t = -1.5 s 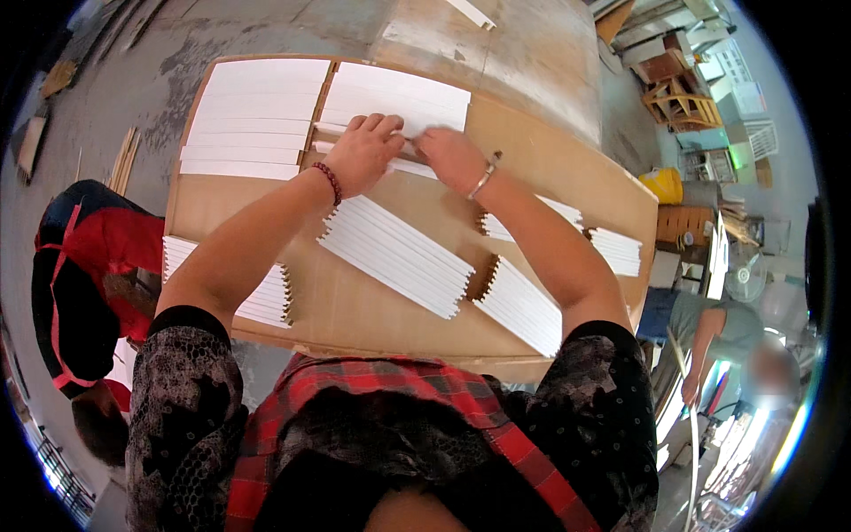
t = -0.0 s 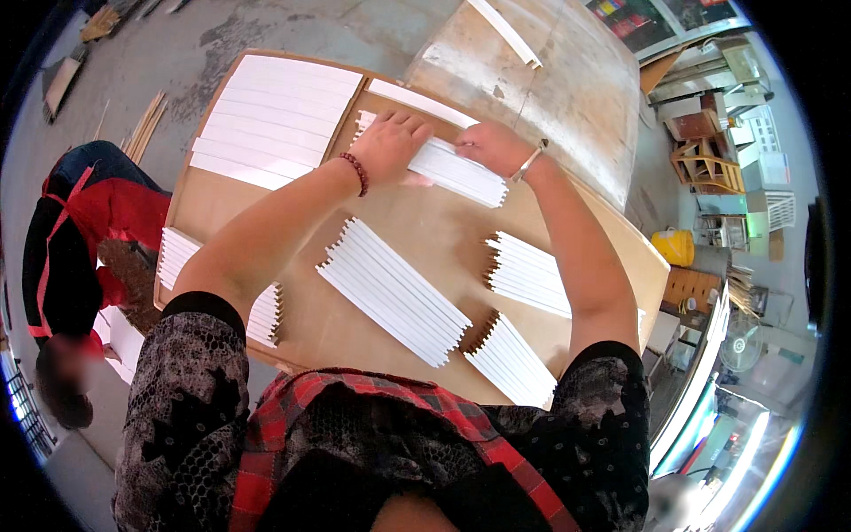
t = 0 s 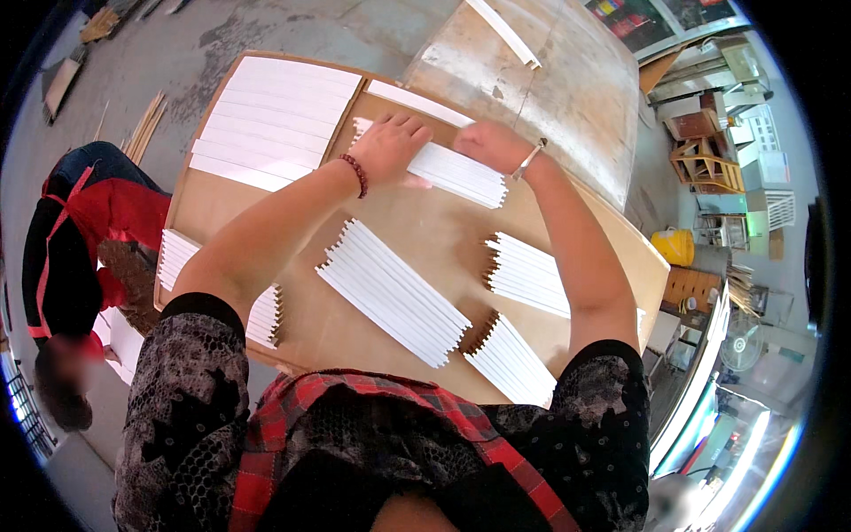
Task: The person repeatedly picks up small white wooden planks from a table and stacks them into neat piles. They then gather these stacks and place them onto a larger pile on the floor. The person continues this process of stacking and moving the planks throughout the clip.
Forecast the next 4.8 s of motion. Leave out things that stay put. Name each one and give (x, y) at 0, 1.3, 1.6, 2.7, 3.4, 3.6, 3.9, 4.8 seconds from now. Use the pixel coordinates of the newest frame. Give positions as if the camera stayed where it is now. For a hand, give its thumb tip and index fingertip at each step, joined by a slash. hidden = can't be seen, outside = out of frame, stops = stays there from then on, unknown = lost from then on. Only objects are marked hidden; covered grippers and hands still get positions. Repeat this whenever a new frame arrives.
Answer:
stack of white planks: (433, 164) (440, 164) (446, 179) (461, 168) stops
stack of white planks: (275, 121) (275, 121) (275, 121) (275, 121) (275, 121) (275, 121) (275, 121) (268, 185)
single white plank: (420, 104) (445, 71) (495, 23) hidden hidden hidden hidden hidden
single white plank: (242, 174) (242, 174) (242, 174) (242, 174) (242, 174) (236, 166) (457, 92) hidden
left hand: (422, 186)/(426, 136) (431, 192)/(436, 142) (430, 200)/(442, 157) (343, 140)/(339, 93) (228, 178)/(225, 135) (212, 157)/(207, 123) (241, 177)/(240, 150) (262, 190)/(257, 173)
right hand: (458, 142)/(457, 132) (443, 17)/(457, 4) (518, 49)/(542, 47) (434, 151)/(438, 140) (277, 181)/(280, 169) (287, 179)/(291, 174) (497, 114)/(500, 111) (291, 152)/(295, 144)

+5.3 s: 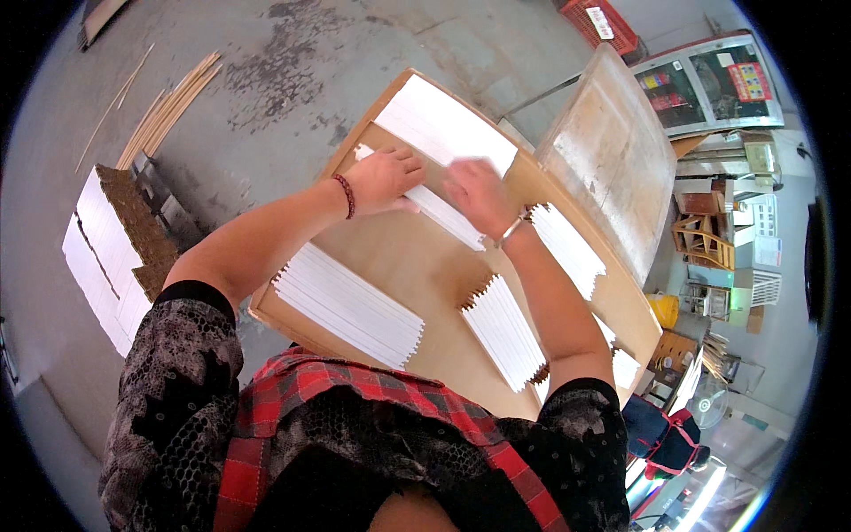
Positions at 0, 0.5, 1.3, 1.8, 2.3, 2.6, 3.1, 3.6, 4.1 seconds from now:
stack of white planks: (504, 331) (504, 331) (504, 331) (504, 331) (504, 331) (504, 331) (504, 331) (483, 328) (492, 341)
stack of white planks: (423, 199) (425, 187) (435, 176) (443, 162) (430, 140) (495, 127) (586, 164) hidden hidden
left hand: (410, 210)/(417, 181) (414, 204)/(413, 177) (423, 191)/(436, 149) (431, 178)/(443, 130) (422, 166)/(437, 114) (482, 144)/(506, 99) (492, 378)/(538, 323) (464, 349)/(511, 304) (509, 382)/(491, 341)
right hand: (453, 184)/(450, 171) (452, 173)/(458, 146) (463, 149)/(468, 144) (469, 150)/(470, 138) (430, 171)/(452, 138) (503, 158)/(515, 117) (590, 199)/(614, 173) (561, 398)/(587, 348) (547, 392)/(547, 370)

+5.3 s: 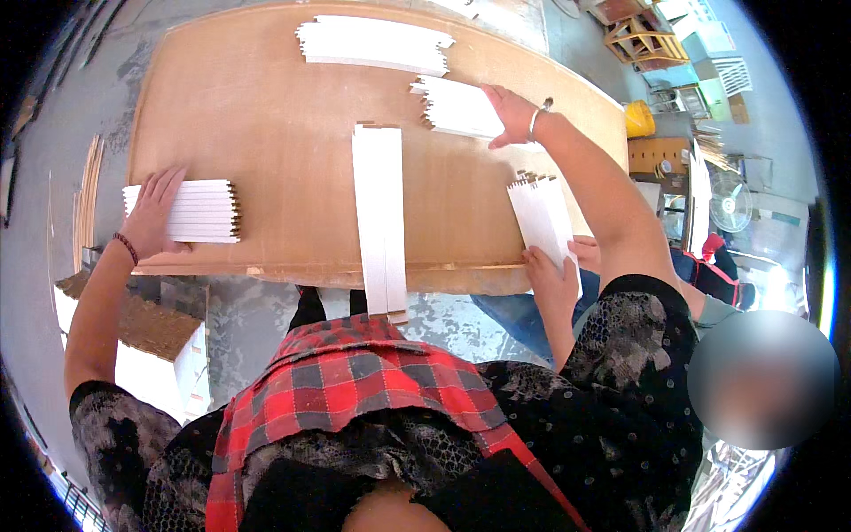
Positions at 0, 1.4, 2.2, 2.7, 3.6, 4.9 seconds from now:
stack of white planks: (379, 219) (392, 211) (403, 224) (378, 224) (390, 278) (409, 312)
stack of white planks: (374, 44) (374, 44) (333, 49) hidden hidden hidden
left hand: (180, 246)/(179, 169) (378, 196)/(353, 199) (346, 65)/(336, 41) (336, 201)/(333, 211) (339, 304)/(330, 268) (350, 385)/(342, 304)
right hand: (495, 144)/(485, 83) (417, 205)/(427, 211) (540, 323)/(547, 292) (445, 215)/(419, 201) (444, 290)/(436, 271) (497, 265)/(480, 232)

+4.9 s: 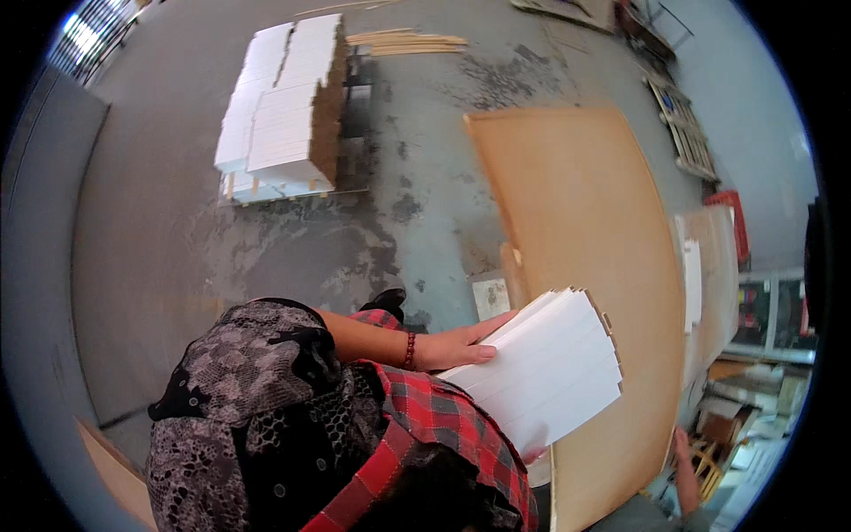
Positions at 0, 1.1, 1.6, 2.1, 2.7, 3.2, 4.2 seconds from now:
stack of white planks: (539, 372) (77, 337) (39, 239) (105, 292) (210, 251) (226, 239) (239, 235)
left hand: (493, 354)/(519, 314) (49, 389)/(89, 361) (15, 275)/(48, 264) (66, 257)/(102, 252) (188, 222)/(219, 215) (211, 209)/(232, 212) (181, 224)/(179, 200)
right hand: (584, 414)/(583, 390) (105, 381)/(124, 318) (28, 272)/(53, 225) (111, 347)/(133, 329) (218, 297)/(231, 281) (235, 280)/(246, 265) (236, 268)/(249, 260)

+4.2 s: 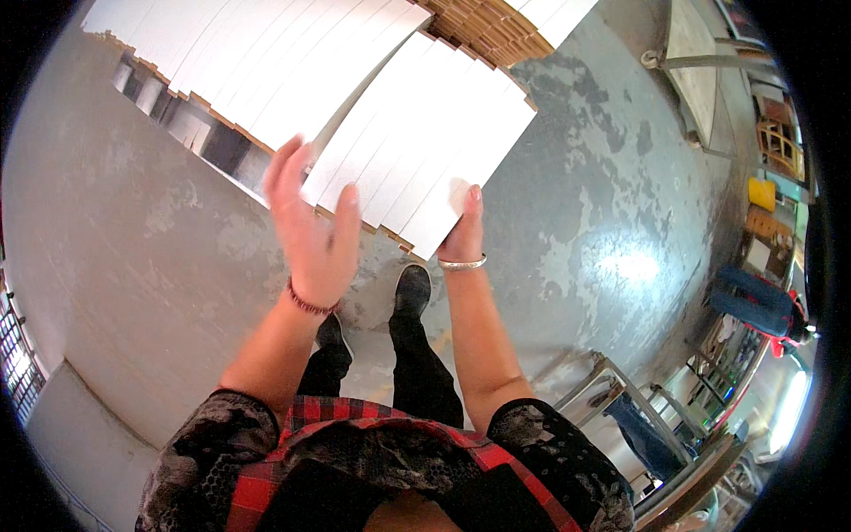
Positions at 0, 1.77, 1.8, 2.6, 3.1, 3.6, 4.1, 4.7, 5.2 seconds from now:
stack of white planks: (419, 144) (445, 149) (445, 149) (450, 156) (454, 161) (454, 172) (480, 212) (386, 448) hidden
left hand: (347, 189)/(307, 148) (366, 190)/(376, 188) (367, 189)/(376, 188) (372, 190)/(385, 193) (389, 198)/(382, 197) (399, 218)/(394, 209) (433, 286)/(412, 245) outside/(292, 462) unknown
right hand: (469, 185)/(450, 171) (466, 167)/(444, 148) (466, 167)/(444, 148) (467, 174)/(442, 150) (465, 183)/(452, 158) (480, 191)/(447, 167) (503, 247)/(476, 216) (486, 524)/(369, 373) unknown

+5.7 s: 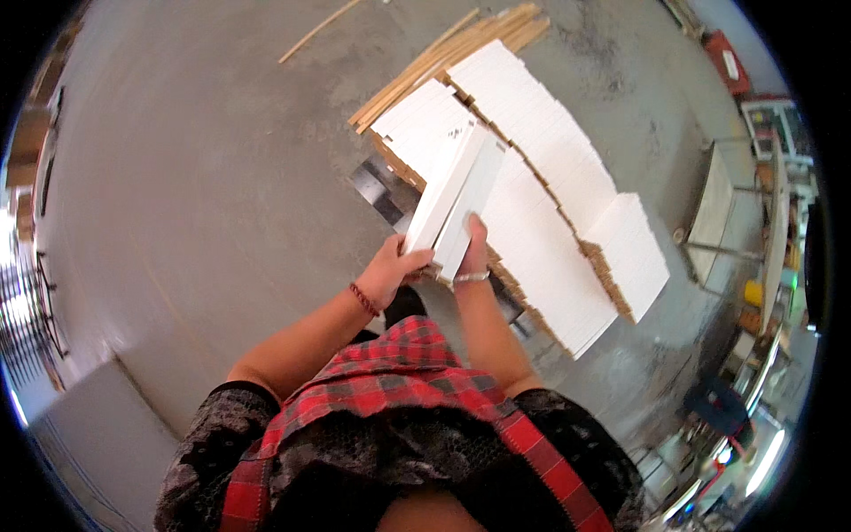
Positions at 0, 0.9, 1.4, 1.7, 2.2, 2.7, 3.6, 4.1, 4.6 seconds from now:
stack of white planks: (455, 199) (420, 118) (419, 125) (415, 123) (412, 118) stops
left hand: (428, 251)/(421, 244) (385, 137)/(389, 147) (397, 143)/(400, 122) (418, 127)/(412, 114) (417, 119)/(413, 109) (410, 85)/(407, 87) (469, 81)/(463, 98) (459, 85)/(457, 101) (425, 75)/(429, 79)
right hand: (475, 213)/(442, 204) (429, 131)/(419, 128) (426, 135)/(432, 138) (427, 131)/(432, 147) (430, 120)/(430, 140) (445, 170)/(439, 178) (387, 182)/(385, 164) (396, 178)/(396, 159) (411, 168)/(415, 177)

